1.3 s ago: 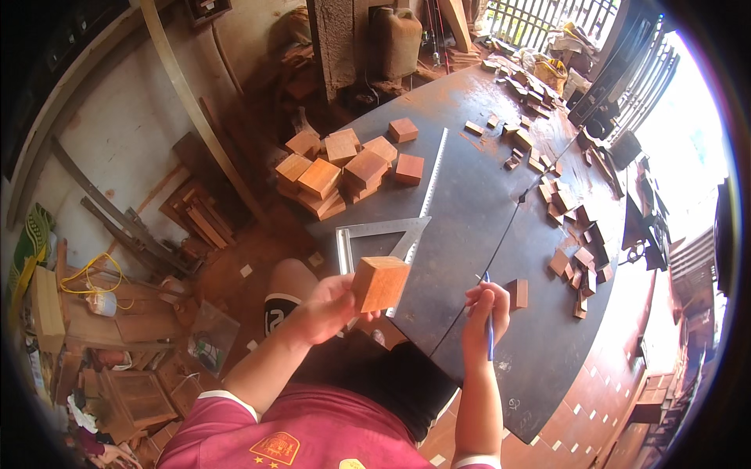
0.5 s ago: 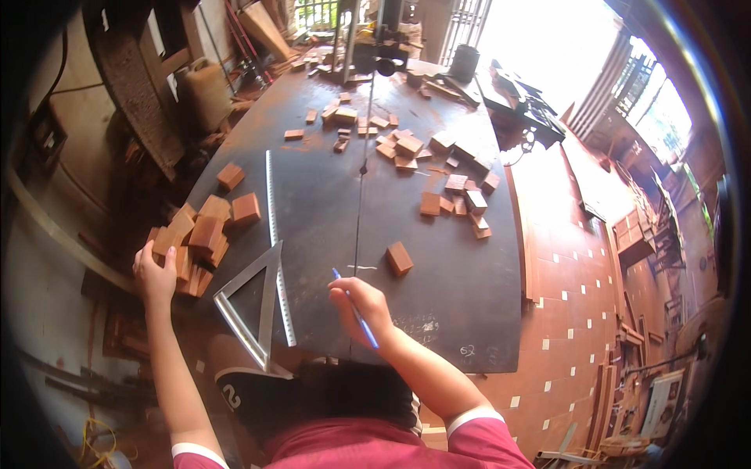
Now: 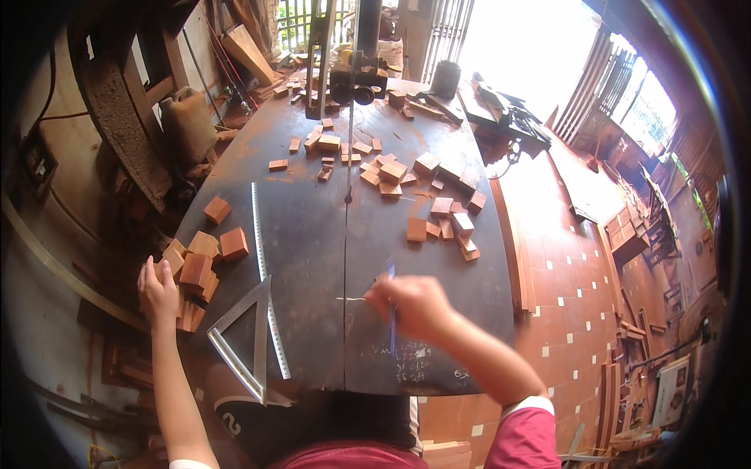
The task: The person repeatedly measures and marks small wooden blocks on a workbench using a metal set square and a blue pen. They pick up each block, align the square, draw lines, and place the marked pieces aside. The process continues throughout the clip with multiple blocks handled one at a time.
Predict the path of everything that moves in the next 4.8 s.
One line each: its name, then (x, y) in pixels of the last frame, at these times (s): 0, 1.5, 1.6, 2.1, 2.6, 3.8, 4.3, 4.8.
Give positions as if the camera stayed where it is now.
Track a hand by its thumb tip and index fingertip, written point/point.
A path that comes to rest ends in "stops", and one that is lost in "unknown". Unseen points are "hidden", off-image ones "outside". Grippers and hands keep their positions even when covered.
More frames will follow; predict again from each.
blue pen: (392, 310) (418, 249) (405, 292) (343, 329) (339, 335) (330, 354) (352, 340) (340, 365)
flat orange wooden block: (427, 164) (396, 249) (376, 294) (326, 334) (316, 336) (314, 359) stops
left hand: (164, 261)/(150, 256) (160, 266)/(141, 251) (158, 263)/(136, 249) (239, 391)/(236, 385) (263, 384)/(273, 387) (289, 389)/(297, 390) (292, 386)/(299, 385) (292, 385)/(299, 383)
right hand: (371, 298)/(380, 292) (397, 268)/(410, 238) (378, 314)/(396, 284) (322, 353)/(345, 322) (322, 359)/(331, 329) (325, 378)/(318, 354) (325, 330)/(318, 326) (311, 369)/(316, 364)

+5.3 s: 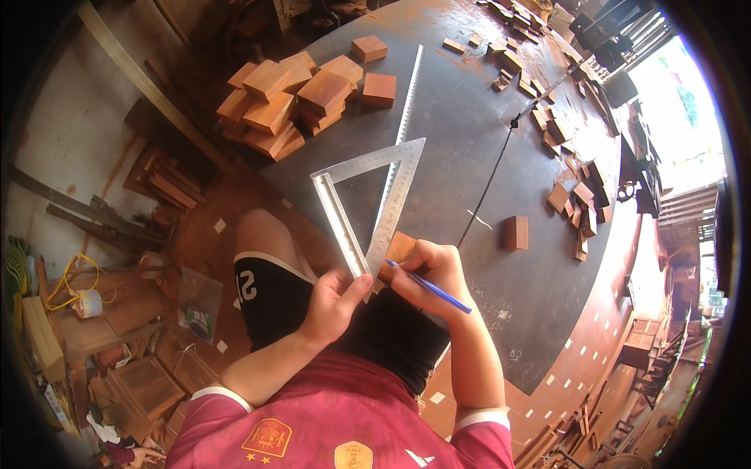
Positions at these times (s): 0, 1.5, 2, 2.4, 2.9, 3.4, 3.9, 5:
right hand: (393, 270)/(408, 270) (393, 271)/(411, 271) (392, 269)/(408, 269) (392, 269)/(408, 270) (391, 272)/(408, 271) (393, 271)/(410, 271) (394, 271)/(414, 273) (408, 256)/(421, 264)

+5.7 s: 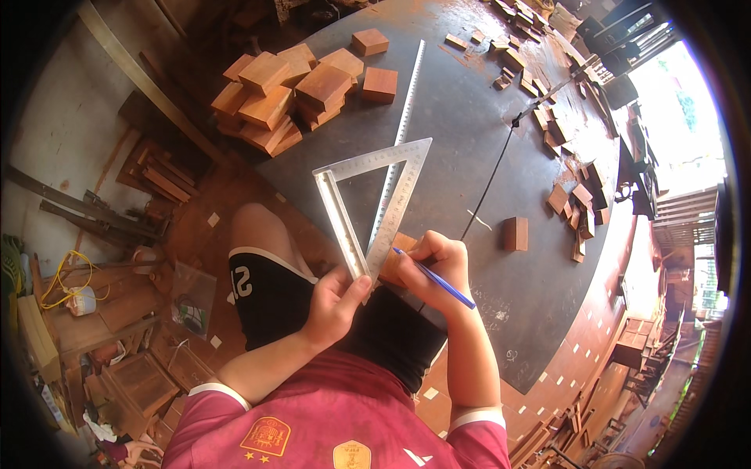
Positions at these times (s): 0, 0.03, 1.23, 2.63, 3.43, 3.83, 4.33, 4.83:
blue pen: (434, 278) (434, 276) (434, 275) (427, 254) (453, 260) (447, 253) (444, 252) (440, 255)
flat orange wooden block: (398, 259) (398, 259) (398, 259) (420, 248) stops
left hand: (366, 278)/(370, 280) (365, 278)/(370, 280) (365, 276)/(371, 276) (373, 297)/(371, 282) (371, 277)/(372, 285) (374, 277)/(375, 281) stops
right hand: (403, 256)/(419, 263) (403, 256)/(418, 262) (401, 254)/(416, 260) (398, 263)/(424, 217) (421, 240)/(434, 209) (418, 231)/(426, 234) (416, 230)/(425, 239) (410, 230)/(425, 243)

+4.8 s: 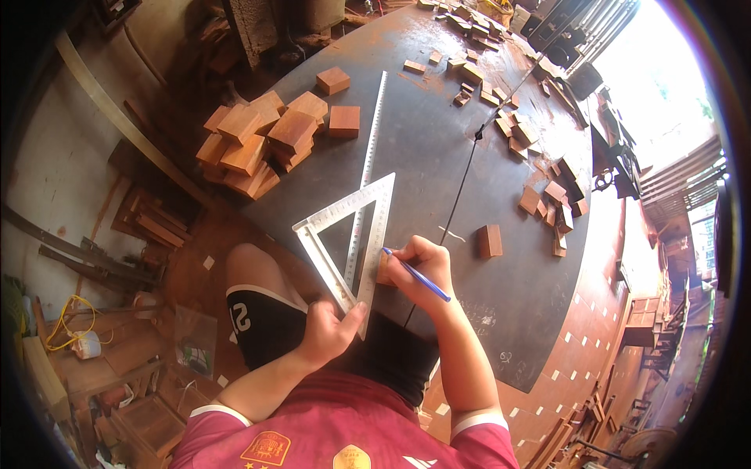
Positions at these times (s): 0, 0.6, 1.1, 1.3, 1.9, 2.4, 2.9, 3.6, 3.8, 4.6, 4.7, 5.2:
blue pen: (417, 274) (439, 280) (441, 270) (440, 269) (435, 269) (438, 266) (439, 268) (434, 268) (433, 268) (426, 283) (434, 280) (452, 263)
metal set square: (350, 246) (350, 246) (361, 248) (364, 251) (364, 252) (362, 253) (362, 253) (363, 253) (364, 254) (364, 253) (363, 254) (306, 239)
left hand: (362, 307)/(359, 307) (358, 306)/(363, 303) (366, 309)/(366, 308) (370, 309)/(371, 310) (374, 311)/(371, 308) (372, 311)/(370, 311) (370, 312)/(368, 312) (375, 311)/(370, 311) (377, 311)/(370, 311) (377, 311)/(371, 312) (375, 311)/(371, 313) (315, 294)/(316, 296)
right hand: (386, 256)/(401, 266) (404, 272)/(417, 277) (411, 254)/(420, 263) (411, 254)/(418, 261) (407, 254)/(416, 263) (410, 247)/(416, 250) (416, 246)/(420, 249) (407, 255)/(412, 260) (408, 255)/(412, 261) (400, 290)/(410, 295) (405, 286)/(413, 291) (427, 241)/(430, 243)

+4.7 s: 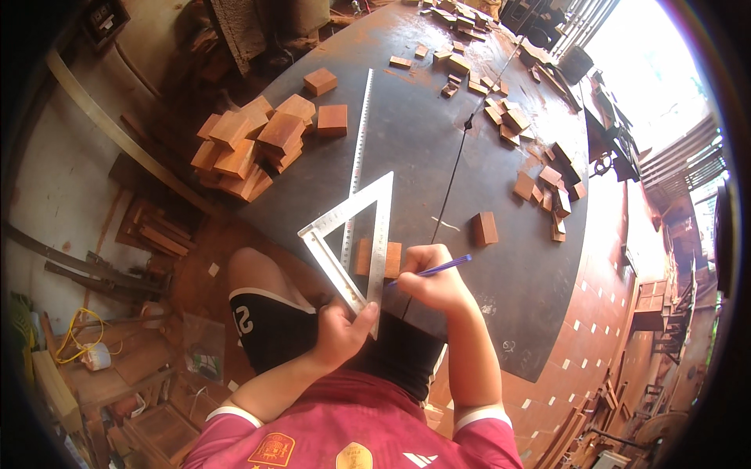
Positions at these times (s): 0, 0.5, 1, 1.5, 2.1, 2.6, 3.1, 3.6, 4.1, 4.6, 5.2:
blue pen: (428, 271) (446, 253) (406, 359) (350, 334) (392, 347) (425, 355) (448, 399) (476, 343) (486, 233) (473, 247) (469, 255)
metal set square: (354, 247) (300, 236) (309, 231) (305, 232) (303, 225) stops
left hand: (372, 305)/(369, 307) (312, 291)/(314, 293) (300, 272)/(297, 278) (288, 265)/(286, 272) (273, 280)/(271, 265) (260, 304)/(233, 290) (242, 314)/(242, 304) (319, 296)/(306, 296) (382, 269)/(384, 223) (371, 281)/(380, 240) (370, 278)/(372, 250)
right hand: (400, 278)/(409, 283) (420, 233)/(423, 234) (386, 344)/(379, 335) (340, 315)/(347, 316) (366, 313)/(367, 304) (408, 342)/(430, 334) (437, 382)/(443, 381) (470, 304)/(475, 327) (478, 207)/(485, 216) (465, 220)/(470, 231) (454, 226)/(462, 239)

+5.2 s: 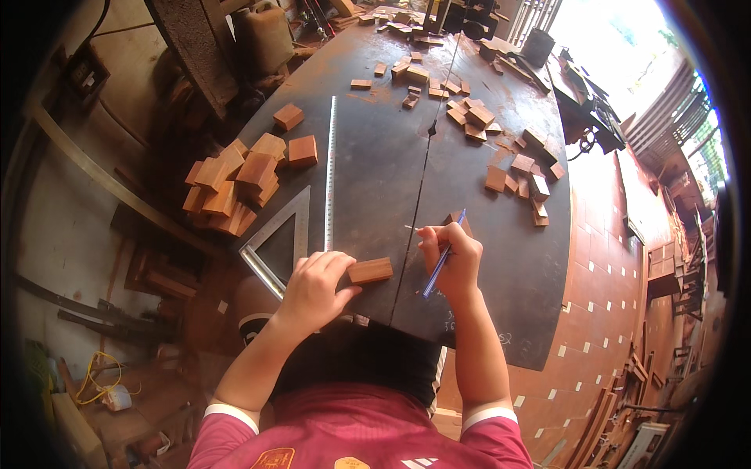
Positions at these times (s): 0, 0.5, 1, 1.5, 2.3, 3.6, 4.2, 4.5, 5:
blue pen: (444, 254) (437, 256) (402, 272) (409, 259) (400, 267) (407, 274) (403, 293) (398, 298) (398, 298)
long steel ruler: (330, 192) (330, 192) (330, 192) (330, 192) (329, 198) (345, 198) stops
flat orange wooden block: (371, 271) (382, 297) (371, 285) (379, 270) (376, 264) (368, 278) stops
left hand: (355, 291)/(351, 265) (375, 322)/(374, 278) (294, 288)/(244, 257) (288, 292)/(293, 289) (331, 296)/(318, 299) (349, 303)/(347, 293) stops
right hand: (424, 229)/(435, 240) (418, 235)/(431, 247) (380, 303)/(380, 257) (392, 284)/(387, 234) (387, 289)/(378, 243) (381, 277)/(382, 250) (372, 286)/(372, 280) (366, 293)/(377, 289) (366, 291)/(376, 289)

